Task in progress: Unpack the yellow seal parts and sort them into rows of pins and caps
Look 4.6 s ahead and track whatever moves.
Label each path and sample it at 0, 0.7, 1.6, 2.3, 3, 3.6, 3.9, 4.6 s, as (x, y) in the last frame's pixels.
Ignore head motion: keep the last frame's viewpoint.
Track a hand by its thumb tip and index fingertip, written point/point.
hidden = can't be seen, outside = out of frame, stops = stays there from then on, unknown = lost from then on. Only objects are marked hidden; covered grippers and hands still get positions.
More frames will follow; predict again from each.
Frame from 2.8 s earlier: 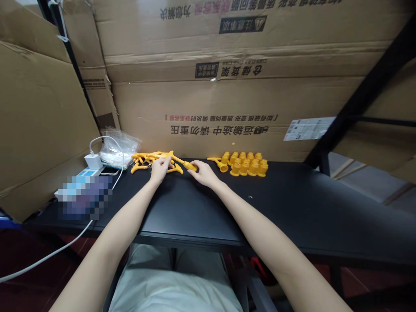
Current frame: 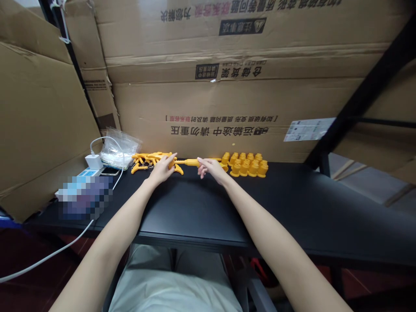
yellow T-handle corkscrew pin: (175, 162) (176, 161) (175, 161) (175, 162) (174, 162) (176, 163) (199, 151) (203, 160)
yellow bell-shaped cap: (193, 162) (195, 162) (191, 161) (191, 162) (191, 163) (193, 162) (212, 155) (214, 165)
left hand: (173, 167)/(177, 153) (175, 166)/(179, 153) (177, 166)/(176, 154) (177, 165)/(177, 155) (177, 166)/(176, 156) (175, 169)/(176, 153) (172, 170)/(175, 162) (169, 172)/(171, 173)
right hand: (196, 156)/(199, 167) (197, 153)/(200, 167) (195, 162)/(194, 158) (195, 162)/(194, 159) (193, 163)/(193, 160) (194, 162)/(196, 159) (211, 158)/(212, 152) (213, 169)/(211, 163)

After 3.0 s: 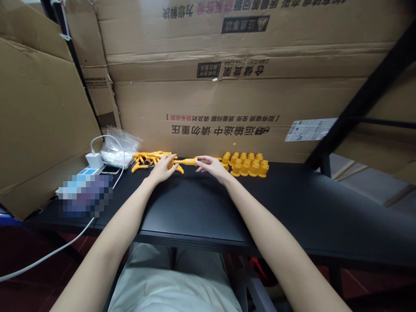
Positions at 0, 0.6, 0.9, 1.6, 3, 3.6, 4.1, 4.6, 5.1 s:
yellow T-handle corkscrew pin: (175, 161) (176, 162) (200, 150) (204, 159) (207, 158) stops
yellow bell-shaped cap: (192, 162) (193, 161) (213, 154) (214, 165) (210, 166) (210, 166) (210, 166) hidden hidden
yellow T-handle corkscrew pin: (178, 169) (178, 169) (178, 169) (178, 169) (170, 156) (173, 169) (179, 171) stops
yellow bell-shaped cap: (236, 170) (236, 170) (236, 170) (236, 170) (236, 170) (234, 167) (218, 172) (203, 170) (198, 168)
left hand: (177, 165)/(177, 155) (176, 168)/(176, 152) (172, 169)/(175, 161) (170, 171)/(171, 172) (168, 159)/(167, 156) (171, 162)/(169, 162) (180, 170)/(178, 170) (179, 167)/(177, 167) (181, 170)/(178, 170)
right hand: (194, 162)/(194, 159) (195, 161)/(196, 159) (211, 157)/(213, 151) (214, 168)/(212, 163) (209, 170)/(209, 164) (233, 161)/(235, 157) (214, 177)/(216, 173) (202, 174)/(201, 170) (199, 171)/(195, 165)

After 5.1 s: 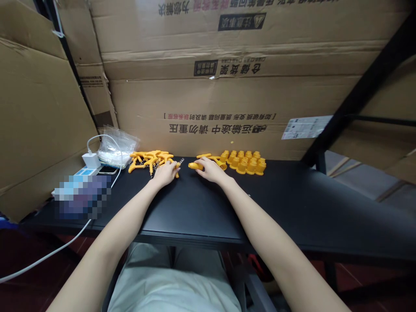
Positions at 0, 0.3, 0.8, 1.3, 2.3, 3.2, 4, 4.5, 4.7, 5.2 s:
yellow bell-shaped cap: (196, 166) (195, 166) (194, 165) (190, 163) (189, 163) stops
left hand: (179, 169)/(176, 169) (172, 165)/(171, 161) (168, 166)/(167, 162) (171, 167)/(173, 158) stops
right hand: (197, 170)/(193, 164) (197, 169)/(194, 164) (195, 168)/(193, 164) (191, 167)/(186, 161) (193, 154)/(193, 167) (191, 166)/(190, 157) (191, 158)/(192, 166) (190, 161)/(192, 164) (190, 159)/(193, 165) (188, 167)/(189, 160)

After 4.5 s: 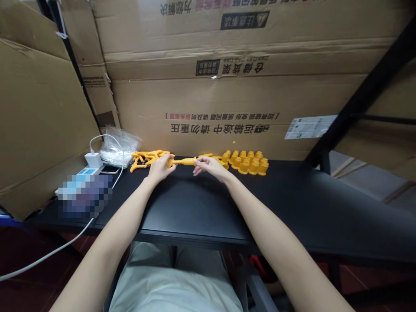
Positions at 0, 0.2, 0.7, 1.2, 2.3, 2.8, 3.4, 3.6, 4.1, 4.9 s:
yellow T-handle corkscrew pin: (174, 162) (174, 162) (173, 162) (172, 163) (173, 163) (188, 150) (195, 158) (195, 158) (198, 157) (202, 158)
yellow bell-shaped cap: (190, 161) (190, 162) (188, 162) (187, 162) (187, 163) (201, 153) (198, 166) (198, 166) (200, 165) (205, 166)
left hand: (175, 165)/(174, 159) (175, 166)/(174, 159) (174, 165)/(172, 159) (173, 166)/(172, 160) (173, 166)/(172, 161) (174, 168)/(175, 152) (174, 171)/(176, 163) (174, 172)/(177, 166) stops
right hand: (192, 161)/(194, 164) (192, 159)/(194, 165) (189, 167)/(190, 160) (189, 168)/(190, 159) (190, 167)/(190, 161) (201, 158)/(202, 149) (202, 167)/(197, 163) (198, 168)/(196, 164) (200, 167)/(200, 165) (203, 166)/(211, 160)

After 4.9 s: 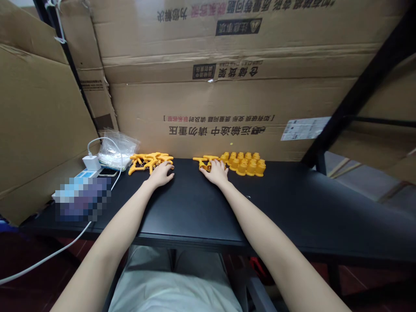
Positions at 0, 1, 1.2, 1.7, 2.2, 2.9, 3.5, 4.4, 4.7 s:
yellow T-handle corkscrew pin: hidden (162, 163) (162, 163) (161, 163) (158, 162) (169, 167) (173, 172) (173, 175) (173, 167)
yellow bell-shaped cap: (225, 157) (225, 156) (225, 157) (224, 157) (220, 147) (196, 162) (198, 165) (193, 169) (191, 166)
left hand: (173, 174)/(175, 170) (166, 174)/(169, 172) (166, 174)/(168, 169) (167, 172)/(167, 168) (159, 163)/(163, 160) (171, 162)/(170, 161) (172, 175)/(173, 175) (172, 177)/(172, 177) (172, 171)/(174, 166)
right hand: (201, 168)/(209, 162) (224, 159)/(220, 157) (224, 158)/(219, 158) (221, 158)/(219, 159) (213, 150)/(213, 146) (195, 165)/(197, 161) (197, 168)/(197, 163) (192, 173)/(192, 167) (188, 171)/(189, 166)

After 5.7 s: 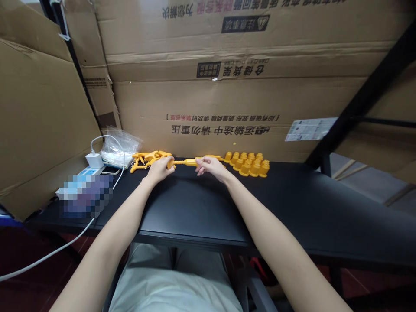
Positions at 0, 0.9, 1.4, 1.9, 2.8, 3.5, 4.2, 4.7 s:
right hand: (193, 159)/(197, 165) (198, 152)/(199, 168) (194, 162)/(193, 157) (194, 159)/(192, 161) (195, 162)/(192, 158) (194, 160)/(192, 161) (194, 156)/(197, 167) (192, 164)/(194, 161)

